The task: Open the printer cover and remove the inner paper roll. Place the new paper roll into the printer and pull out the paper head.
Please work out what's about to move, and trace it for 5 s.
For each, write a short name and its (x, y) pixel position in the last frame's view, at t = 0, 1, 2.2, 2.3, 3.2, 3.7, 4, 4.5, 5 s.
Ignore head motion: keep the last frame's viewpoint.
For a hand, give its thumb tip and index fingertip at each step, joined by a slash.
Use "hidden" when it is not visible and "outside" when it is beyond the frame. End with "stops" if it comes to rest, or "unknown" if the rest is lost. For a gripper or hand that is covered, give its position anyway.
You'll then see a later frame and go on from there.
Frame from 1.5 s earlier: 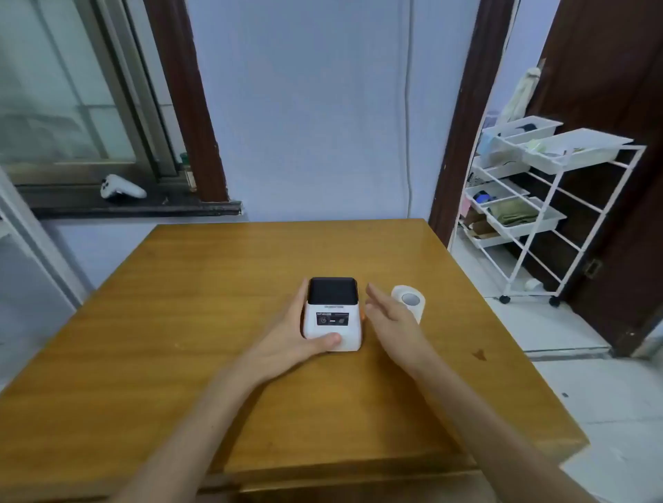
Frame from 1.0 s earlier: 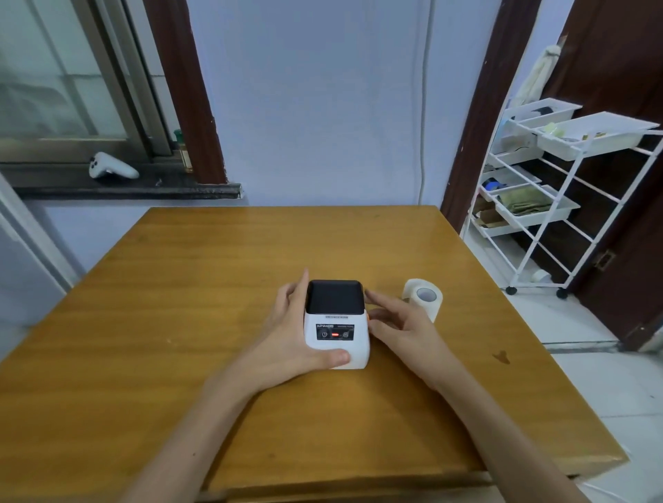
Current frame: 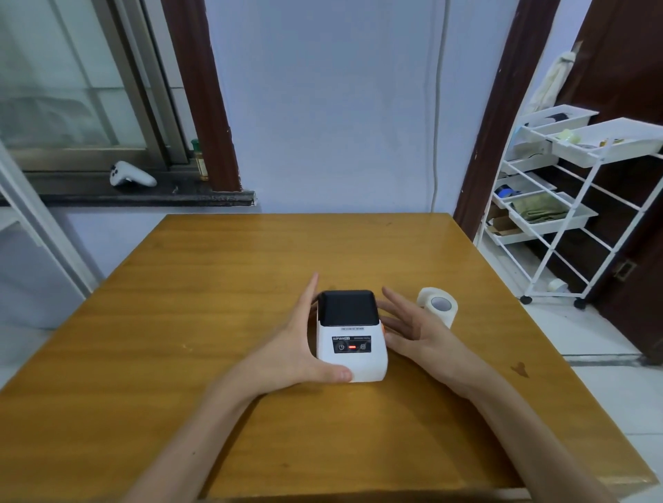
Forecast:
thin white paper roll: hidden hidden (348, 318) (348, 318) (341, 318) (342, 299) (367, 286) (483, 314) hidden
left hand: (356, 380)/(316, 272) (337, 317)/(312, 269) (348, 377)/(311, 275) stops
right hand: (383, 340)/(383, 290) (383, 329)/(382, 280) (371, 253)/(355, 266) (370, 245)/(353, 267) (343, 321)/(333, 313) (339, 304)/(345, 310) (369, 289)/(361, 281) (481, 315)/(478, 306) (444, 298)/(459, 282)

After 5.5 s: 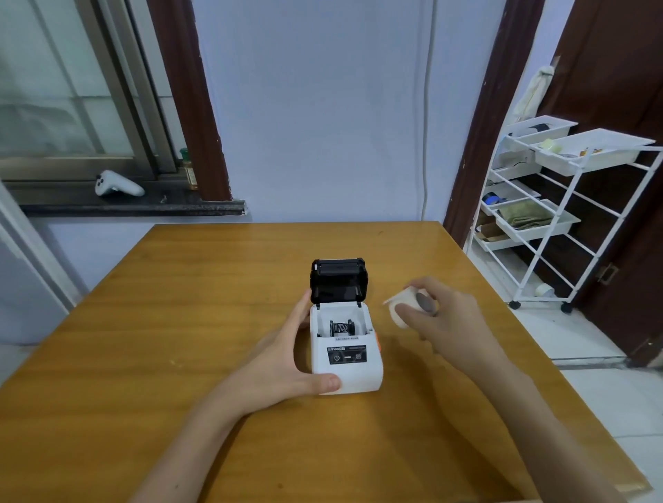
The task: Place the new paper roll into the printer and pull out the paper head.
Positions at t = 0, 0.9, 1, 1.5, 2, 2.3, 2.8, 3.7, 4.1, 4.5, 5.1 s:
thick white paper roll: (411, 307) (361, 298) (357, 296) (354, 296) (360, 299) (365, 301) (355, 296) (340, 300) (332, 305) (333, 310) (339, 301)
left hand: (346, 388)/(317, 284) (352, 315)/(351, 287) (344, 312)/(345, 285) (341, 310)/(342, 291) (327, 299)/(336, 289) (327, 298)/(332, 288) (344, 315)/(344, 298) (344, 322)/(348, 283) (334, 325)/(342, 287) (336, 328)/(333, 303) (332, 321)/(343, 292)
right hand: (402, 304)/(404, 295) (352, 316)/(352, 280) (354, 313)/(349, 283) (357, 291)/(339, 297) (367, 286)/(348, 298) (371, 290)/(354, 303) (359, 282)/(346, 292) (344, 287)/(333, 286) (341, 293)/(331, 283) (344, 313)/(333, 299) (344, 296)/(333, 292)

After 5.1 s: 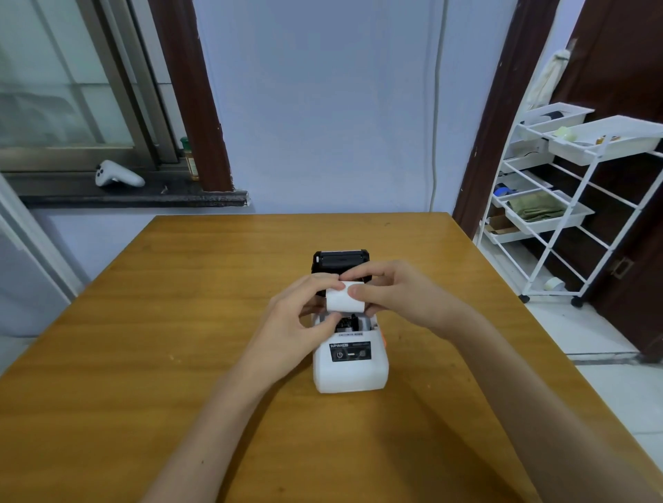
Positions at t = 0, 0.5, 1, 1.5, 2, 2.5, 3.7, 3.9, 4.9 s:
left hand: (337, 316)/(349, 286) (338, 310)/(347, 282) (335, 313)/(346, 283) (344, 321)/(344, 277) (339, 315)/(339, 271) (337, 318)/(346, 289) (331, 305)/(337, 284) (332, 303)/(339, 283) (339, 348)/(344, 316)
right hand: (350, 290)/(338, 286) (350, 289)/(337, 288) (352, 286)/(336, 284) (365, 299)/(338, 284) (347, 303)/(340, 296) (346, 315)/(339, 297) (337, 305)/(335, 280) (341, 302)/(331, 286) (345, 302)/(338, 293)

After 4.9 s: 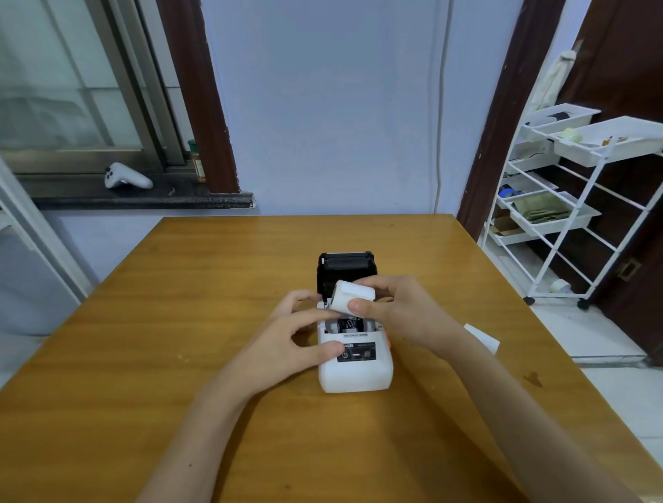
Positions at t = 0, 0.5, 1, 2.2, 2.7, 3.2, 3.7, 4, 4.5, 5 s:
thick white paper roll: (352, 299) (350, 305) (351, 305) (353, 318) stops
left hand: (344, 348)/(349, 316) (344, 350)/(332, 322) (342, 348)/(346, 319) (342, 347)/(340, 329) (332, 334)/(339, 330) (321, 324)/(338, 327) (313, 315)/(332, 311) (320, 322)/(340, 310) (320, 322)/(342, 315) (324, 322)/(343, 323)
right hand: (350, 302)/(343, 294) (342, 312)/(342, 301) (351, 309)/(346, 299) (350, 330)/(338, 314) (357, 303)/(352, 319) (363, 294)/(351, 314) (378, 294)/(362, 311) (379, 318)/(353, 304) (367, 308)/(351, 307) (392, 269)/(387, 272)

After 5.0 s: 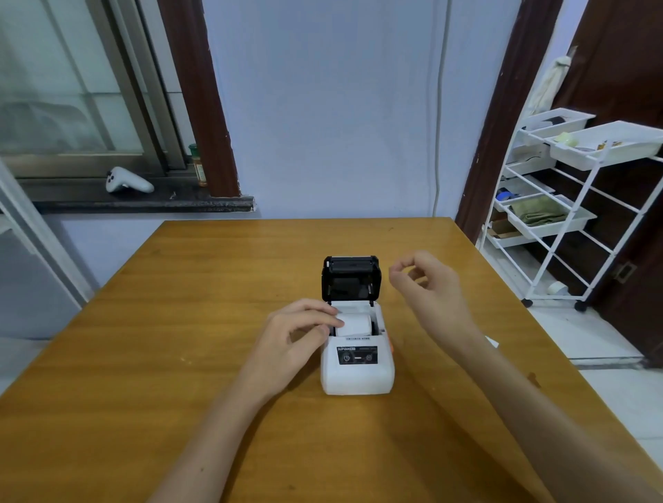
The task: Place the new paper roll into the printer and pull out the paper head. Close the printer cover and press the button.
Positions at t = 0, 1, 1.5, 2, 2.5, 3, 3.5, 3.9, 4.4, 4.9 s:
left hand: (326, 324)/(345, 326) (329, 327)/(352, 320) (335, 332)/(357, 330) (322, 321)/(345, 319) (333, 314)/(351, 297) (342, 334)/(352, 300) (330, 301)/(330, 276) (335, 320)/(338, 313) (339, 304)/(349, 301) (345, 335)/(352, 339)
right hand: (393, 273)/(388, 275) (366, 318)/(350, 316) (385, 249)/(376, 245) (361, 279)/(350, 278) (365, 313)/(352, 311) (363, 310)/(352, 291) (363, 286)/(357, 271) (365, 249)/(358, 263) (365, 253)/(349, 272) (365, 255)/(349, 275)

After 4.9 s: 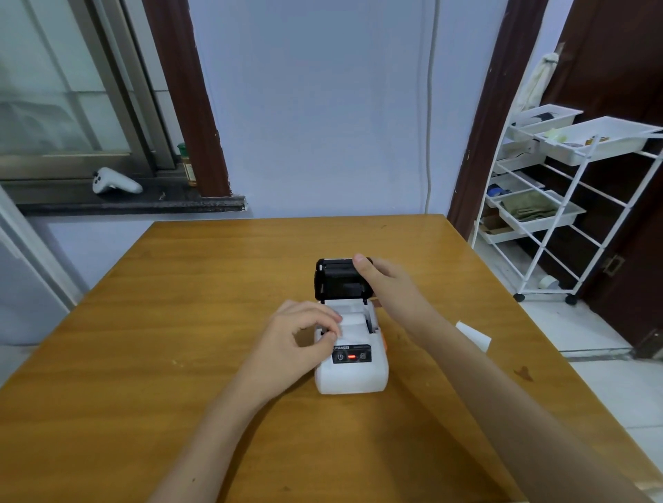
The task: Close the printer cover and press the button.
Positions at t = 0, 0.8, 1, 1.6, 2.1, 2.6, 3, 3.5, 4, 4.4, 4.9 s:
left hand: (338, 334)/(345, 338) (321, 326)/(343, 333) (313, 311)/(328, 313) (334, 311)/(333, 288) (332, 311)/(333, 287) (333, 315)/(335, 288) (347, 329)/(335, 283) (357, 380)/(330, 289) (351, 378)/(327, 290) (352, 380)/(326, 287) (352, 375)/(321, 282)
right hand: (357, 253)/(341, 273) (356, 319)/(341, 295) (357, 321)/(342, 297) (356, 309)/(347, 285) (357, 311)/(347, 288) (357, 314)/(347, 293) (362, 312)/(352, 290) (361, 350)/(359, 296) (361, 349)/(357, 294) (371, 339)/(363, 294) (377, 330)/(366, 288)

